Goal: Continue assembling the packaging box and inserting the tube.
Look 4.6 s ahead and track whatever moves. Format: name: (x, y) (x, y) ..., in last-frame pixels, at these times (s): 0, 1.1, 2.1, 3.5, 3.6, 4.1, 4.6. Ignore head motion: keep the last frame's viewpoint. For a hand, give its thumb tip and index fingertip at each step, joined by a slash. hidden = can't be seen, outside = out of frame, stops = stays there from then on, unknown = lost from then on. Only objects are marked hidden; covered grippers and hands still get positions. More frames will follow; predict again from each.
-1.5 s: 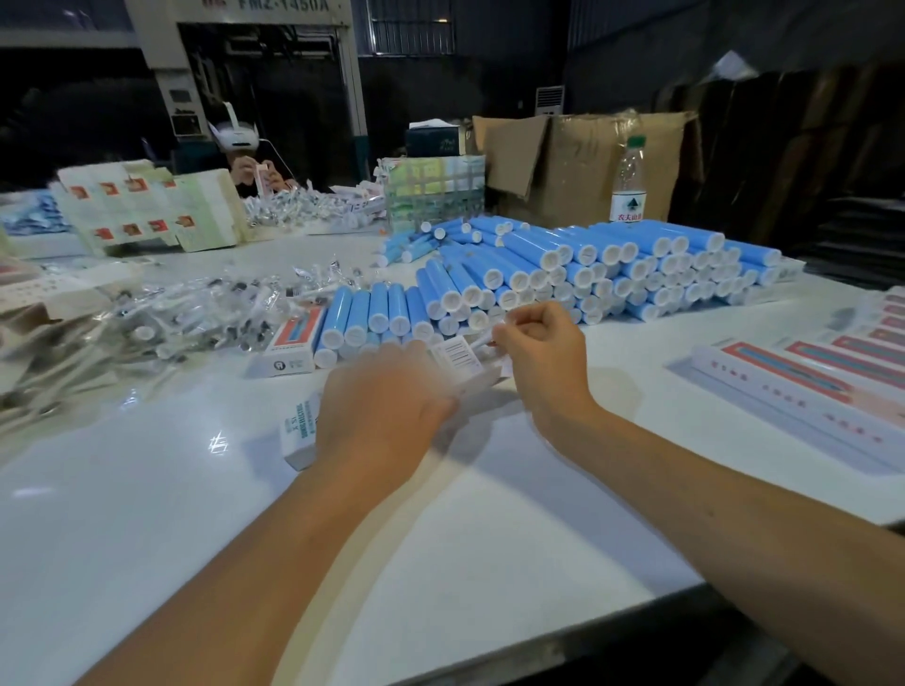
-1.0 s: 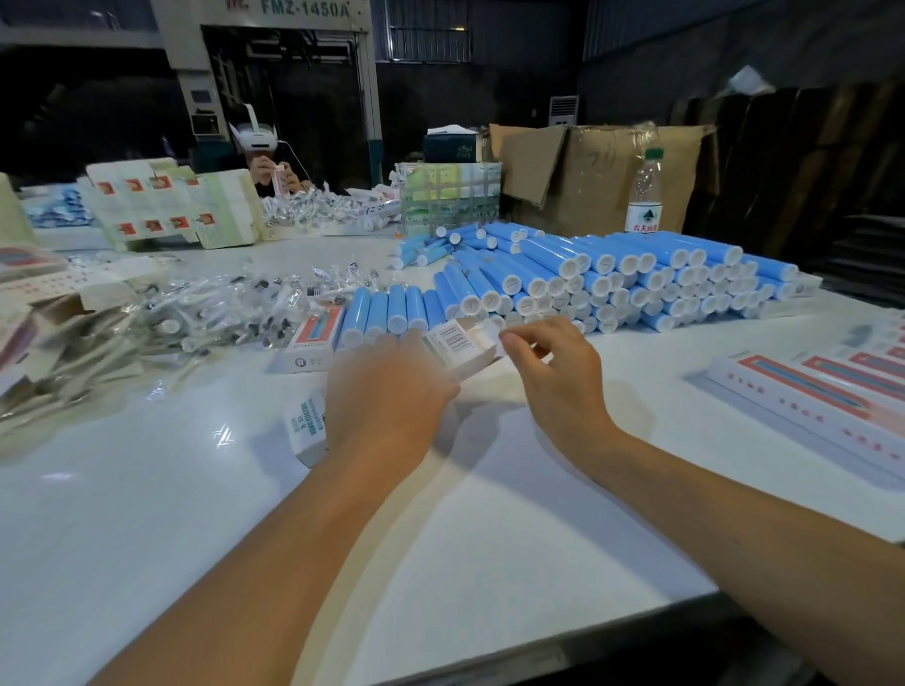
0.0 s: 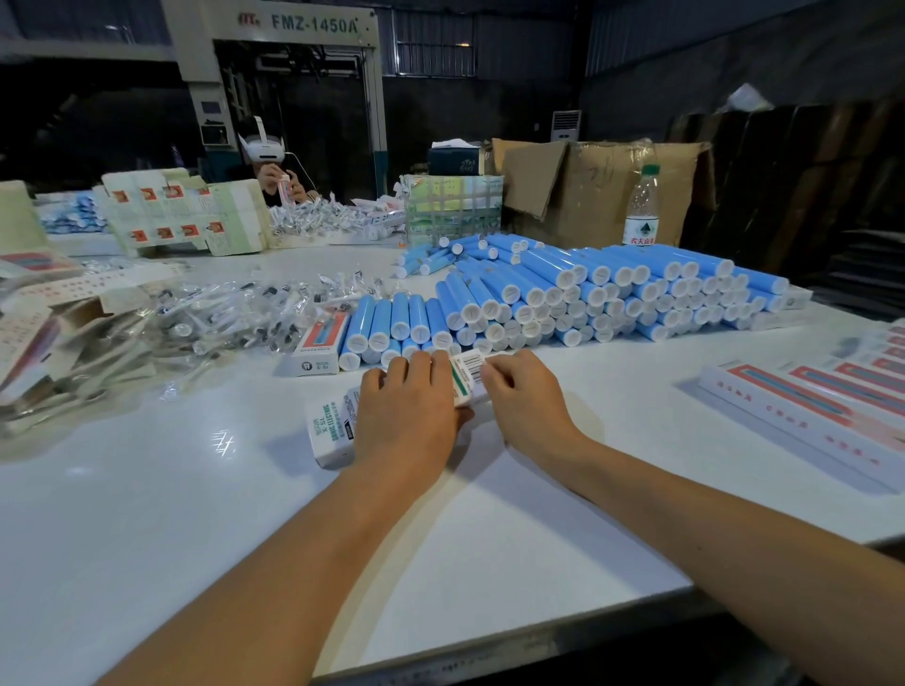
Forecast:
white printed carton: (403, 403) (409, 401) (400, 402) (403, 370) (406, 368) (547, 326) (870, 415)
left hand: (471, 392)/(438, 341) (470, 390)/(441, 332) (477, 389)/(438, 327) (374, 325)/(404, 326) (377, 336)/(391, 324) (423, 406)/(445, 406) (397, 434)/(403, 427)
right hand: (488, 361)/(486, 397) (494, 343)/(462, 363) (483, 362)/(458, 343) (431, 406)/(421, 341) (430, 404)/(422, 341) (544, 350)/(533, 306) (861, 427)/(842, 389)

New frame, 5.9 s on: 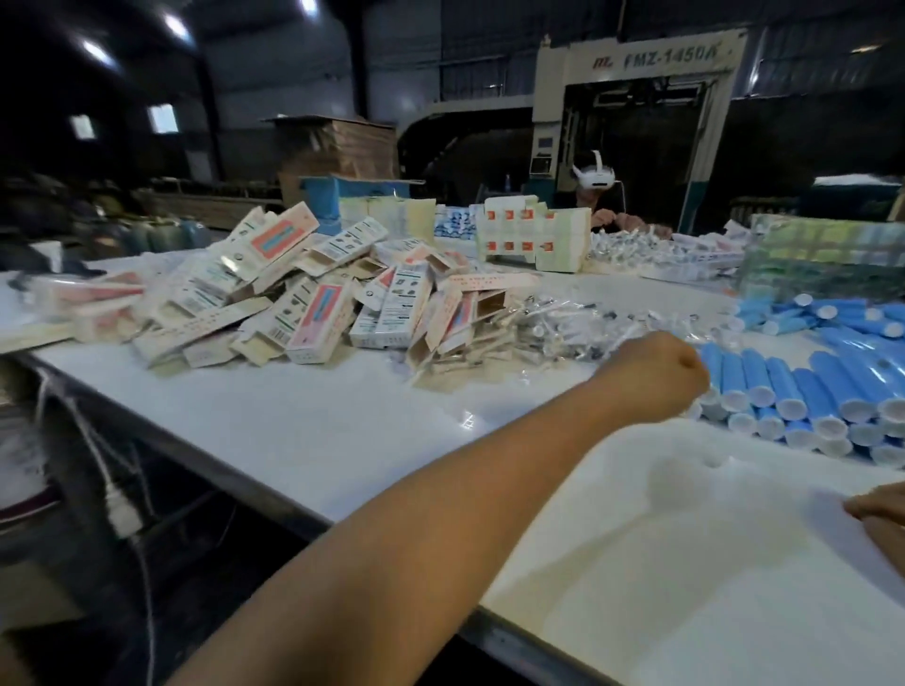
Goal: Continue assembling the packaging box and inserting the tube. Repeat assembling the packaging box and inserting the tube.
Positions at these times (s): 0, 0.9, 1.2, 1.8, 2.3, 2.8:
white printed carton: (436, 322) (600, 327) (700, 329) (862, 501) (820, 519) (821, 526)

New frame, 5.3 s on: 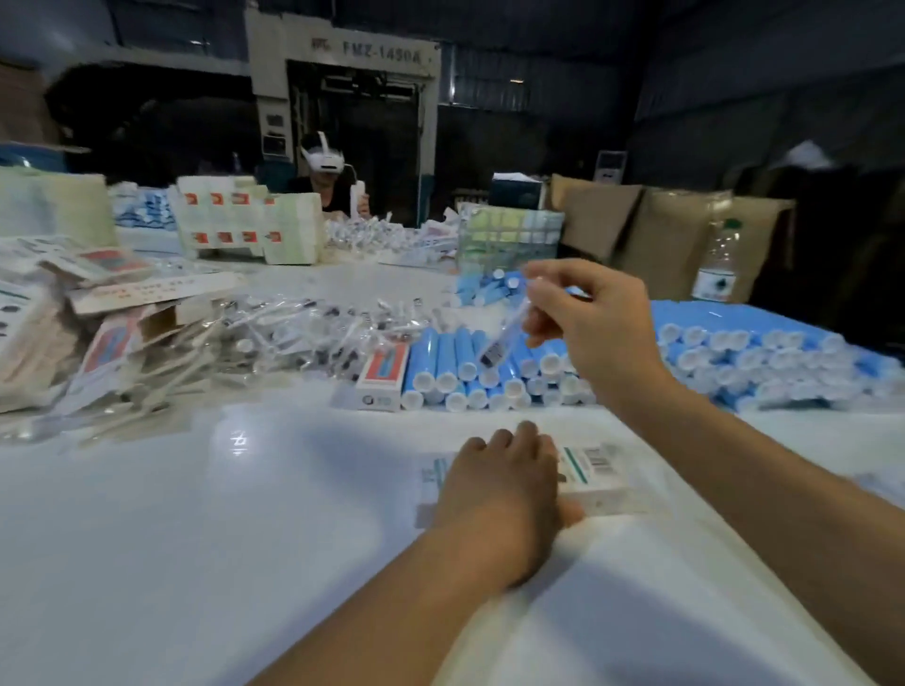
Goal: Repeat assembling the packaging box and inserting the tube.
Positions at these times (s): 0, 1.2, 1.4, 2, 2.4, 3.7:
white printed carton: (526, 484) (514, 445) (510, 456) (510, 472) (523, 474) (519, 471)
left hand: (567, 490)/(539, 441) (570, 443)/(521, 387) (570, 452)/(526, 396) (587, 474)/(544, 415) (593, 473)/(551, 406) (583, 475)/(546, 405)
right hand: (530, 284)/(521, 285) (624, 420)/(618, 433) (607, 428)/(599, 440) (612, 428)/(598, 455) (597, 435)/(587, 436) (613, 445)/(582, 426)

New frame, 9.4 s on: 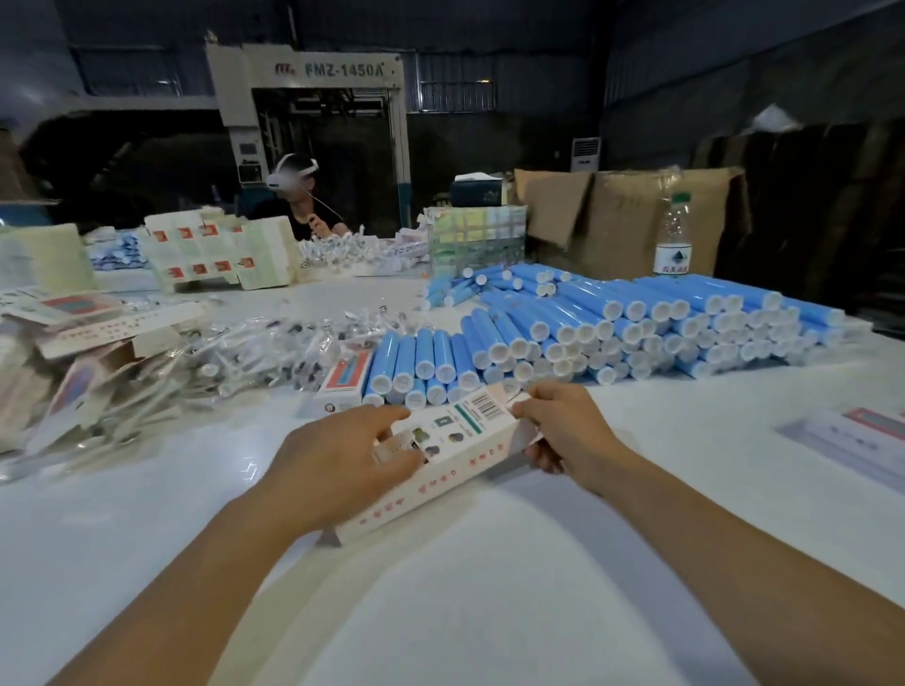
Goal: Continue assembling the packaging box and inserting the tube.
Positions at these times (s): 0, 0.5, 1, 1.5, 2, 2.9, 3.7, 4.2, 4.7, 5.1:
white printed carton: (431, 460) (412, 461) (407, 468) (414, 466) (411, 464) (411, 440) (421, 462) (415, 454) (408, 445) (403, 439)
blue tube with white cap: hidden hidden hidden hidden (480, 285) (540, 378) hidden hidden hidden hidden
clear wrapped applicator: hidden hidden hidden hidden hidden hidden hidden hidden (345, 301) (544, 353)
left hand: (420, 444)/(412, 404) (461, 459)/(436, 395) (461, 462)/(442, 412) (462, 461)/(444, 418) (468, 458)/(445, 413) (461, 437)/(430, 378) (468, 462)/(445, 404) unknown
right hand: (519, 411)/(515, 422) (522, 399)/(524, 427) (484, 300)/(482, 313) (470, 324)/(472, 330) (474, 305)/(496, 253) (546, 354)/(588, 330) (495, 328)/(484, 346) (349, 328)/(322, 306) (344, 266)/(341, 271) (573, 332)/(591, 326)

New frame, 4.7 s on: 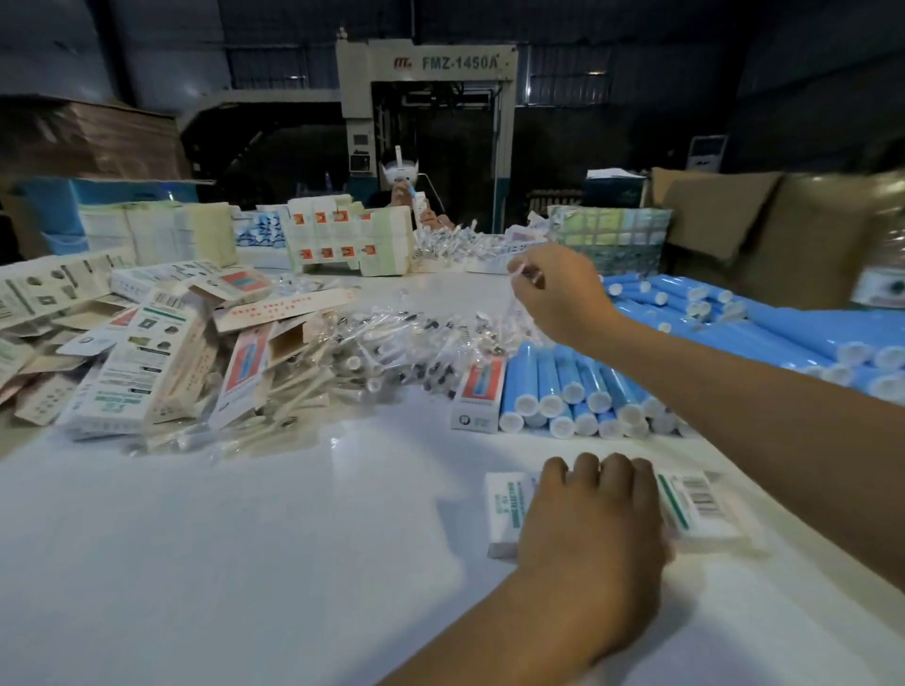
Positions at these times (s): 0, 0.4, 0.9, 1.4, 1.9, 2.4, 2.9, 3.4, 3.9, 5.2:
white printed carton: (596, 491) (591, 482) (587, 478) (603, 492) (578, 465) (579, 482) (570, 488) (603, 481) (599, 484) (587, 491)
clear wrapped applicator: (515, 308) (785, 405) (737, 434) hidden hidden hidden hidden hidden hidden hidden
right hand: (521, 270)/(513, 274) (836, 384)/(874, 381) (773, 411)/(795, 420) (710, 426)/(725, 469) (729, 425)/(720, 446) (701, 447)/(693, 403) (690, 452)/(656, 424) (689, 439)/(686, 426) (718, 425)/(679, 448) (707, 446)/(700, 473)

